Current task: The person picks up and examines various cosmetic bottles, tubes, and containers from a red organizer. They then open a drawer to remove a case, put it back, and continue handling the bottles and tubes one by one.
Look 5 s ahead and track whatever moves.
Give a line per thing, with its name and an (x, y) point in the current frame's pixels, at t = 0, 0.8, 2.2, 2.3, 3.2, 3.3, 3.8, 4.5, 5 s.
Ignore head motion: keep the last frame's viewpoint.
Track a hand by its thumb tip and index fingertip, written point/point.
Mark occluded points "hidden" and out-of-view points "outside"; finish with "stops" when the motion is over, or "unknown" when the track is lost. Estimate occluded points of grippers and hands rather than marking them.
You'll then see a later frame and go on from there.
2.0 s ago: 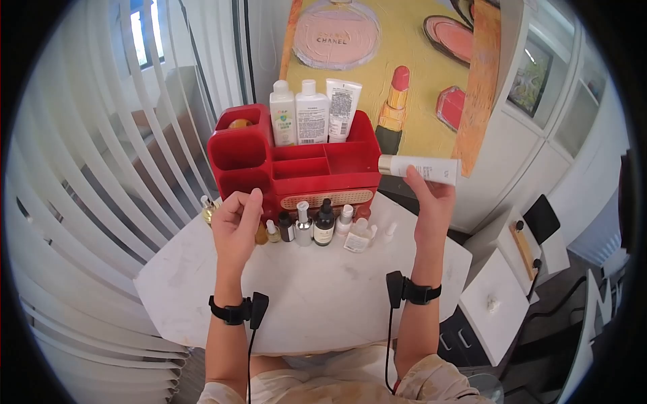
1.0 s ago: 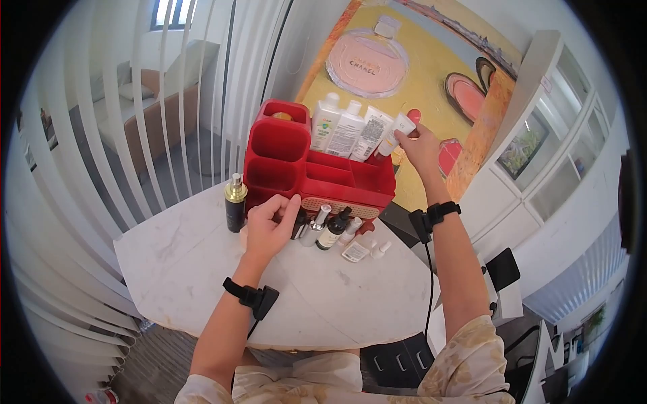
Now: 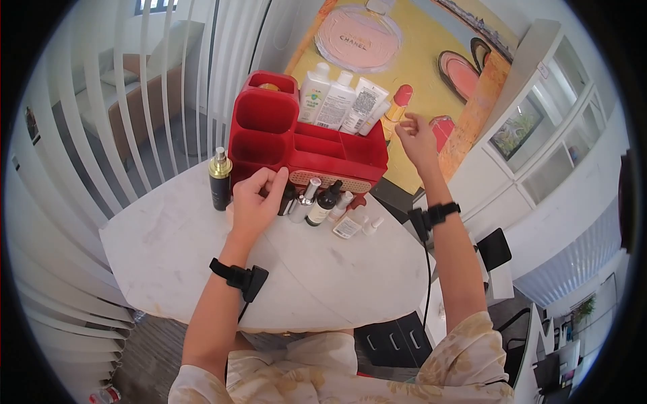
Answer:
white nail polish bottle: (372, 226) (371, 255) (309, 248) (307, 248) (303, 222) (304, 224) (299, 228) (302, 227) (312, 227)
right hand: (398, 125)/(405, 117) (377, 251)/(368, 246) (318, 256)/(307, 243) (317, 256)/(306, 243) (315, 227)/(300, 218) (315, 229)/(300, 220) (312, 230)/(298, 220) (315, 230)/(298, 221) (321, 234)/(303, 219)

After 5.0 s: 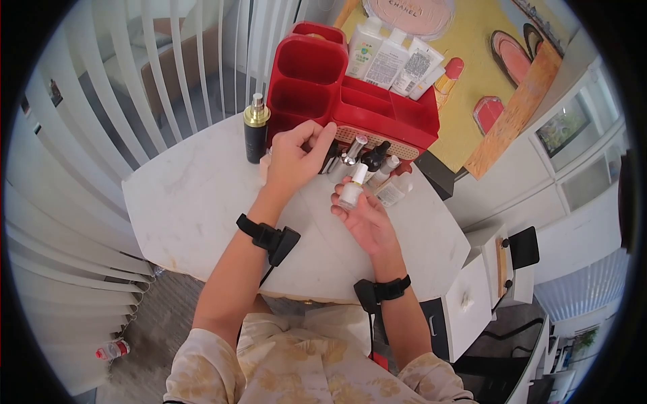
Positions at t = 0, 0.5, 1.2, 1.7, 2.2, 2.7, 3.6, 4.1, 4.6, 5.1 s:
white nail polish bottle: (353, 188) (404, 84) (357, 76) (350, 78) stops
flat clear bottle with white label: (393, 191) (393, 191) (393, 191) (393, 191) (393, 191) (390, 194) (361, 221) (358, 218) (365, 220) (372, 226)
right hand: (362, 196)/(344, 178) (397, 91)/(402, 79) (354, 74)/(367, 72) (351, 82)/(360, 77) (420, 109)/(422, 103) (400, 195)/(403, 179) (382, 203)/(379, 193) (381, 204)/(381, 204) (387, 200)/(397, 215) (390, 200)/(402, 213)

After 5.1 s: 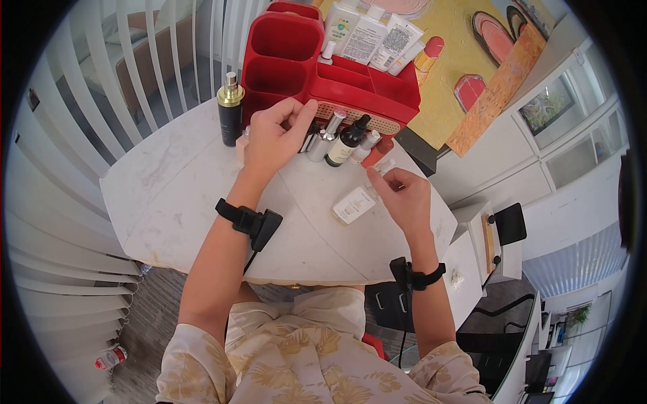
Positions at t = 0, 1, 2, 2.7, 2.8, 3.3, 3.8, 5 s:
flat clear bottle with white label: (356, 204) (351, 213) (358, 54) (407, 61) (401, 66) (390, 76) (383, 64) (384, 68)
right hand: (373, 175)/(386, 188) (346, 223)/(359, 205) (359, 61)/(370, 51) (406, 64)/(418, 58) (400, 69)/(411, 62) (386, 70)/(408, 75) (370, 62)/(397, 78) (399, 149)/(410, 139)

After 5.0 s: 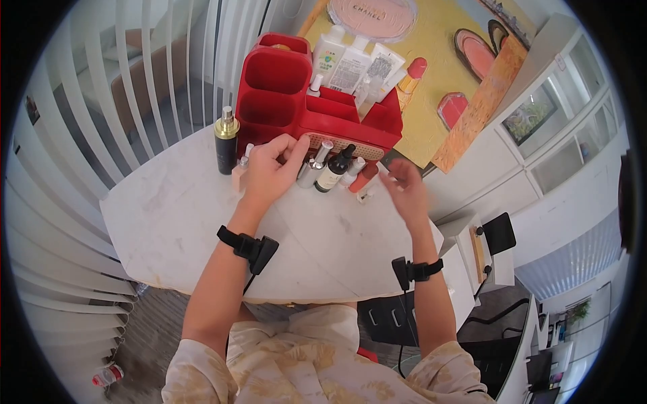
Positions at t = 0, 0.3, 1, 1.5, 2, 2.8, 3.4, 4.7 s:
clear nail polish bottle with white cap: (367, 193) (368, 193) (352, 162) (336, 157) (318, 167) (312, 170) (309, 173) (305, 175)
right hand: (383, 174)/(393, 164) (365, 196)/(373, 188) (360, 160)/(342, 146) (342, 156)/(322, 147) (321, 177)/(309, 161) (318, 179)/(305, 161) (316, 179)/(302, 163) (319, 175)/(299, 164)

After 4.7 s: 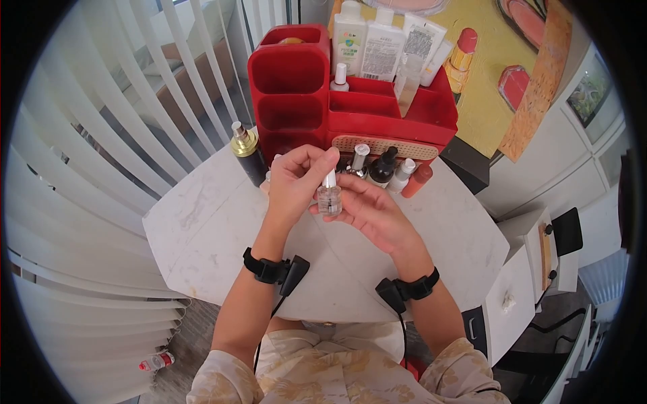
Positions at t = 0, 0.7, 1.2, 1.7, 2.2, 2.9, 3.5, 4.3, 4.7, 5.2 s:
clear nail polish bottle with white cap: (330, 193) (353, 167) (360, 67) (359, 78) stops
dark spray bottle with cream label: (381, 170) hidden hidden hidden hidden (374, 179) (377, 198) (312, 147) (312, 139) (319, 145)
left hand: (329, 151)/(331, 166) (309, 138)/(329, 166) (317, 140)/(330, 167) (321, 143)/(331, 169) (315, 141)/(327, 167) (316, 140)/(330, 167) (322, 146)/(335, 167) (282, 127)/(331, 129) (293, 135)/(314, 120) (296, 139)/(316, 120)
right hand: (345, 193)/(325, 178) (352, 186)/(352, 149) (356, 76)/(367, 60) (360, 77)/(365, 67) (365, 74)/(368, 55) (379, 171)/(386, 152) (393, 174)/(398, 153) (339, 162)/(344, 136) (308, 196)/(331, 138) (328, 192)/(337, 149)

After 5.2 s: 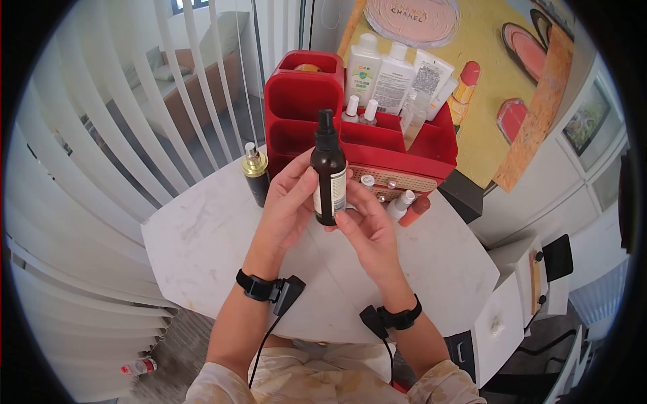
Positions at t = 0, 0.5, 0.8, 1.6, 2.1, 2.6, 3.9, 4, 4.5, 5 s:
dark spray bottle with cream label: (329, 174) (324, 174) (324, 177) (332, 183) (330, 187) (330, 190) (332, 193) (332, 193) (329, 194) (336, 212)
left hand: (311, 168)/(328, 150) (311, 168)/(322, 148) (303, 160)/(327, 148) (310, 165)/(329, 152) (316, 170)/(331, 155) (325, 173)/(330, 157) (330, 181)/(335, 163) (330, 182)/(335, 163) (327, 176)/(332, 161) (327, 190)/(346, 178)
right hand: (335, 219)/(345, 179) (332, 223)/(329, 196) (348, 218)/(321, 205) (349, 217)/(326, 199) (350, 217)/(325, 200) (335, 226)/(322, 205) (331, 233)/(320, 209) (331, 232)/(320, 209) (343, 226)/(319, 211) (337, 236)/(317, 216)

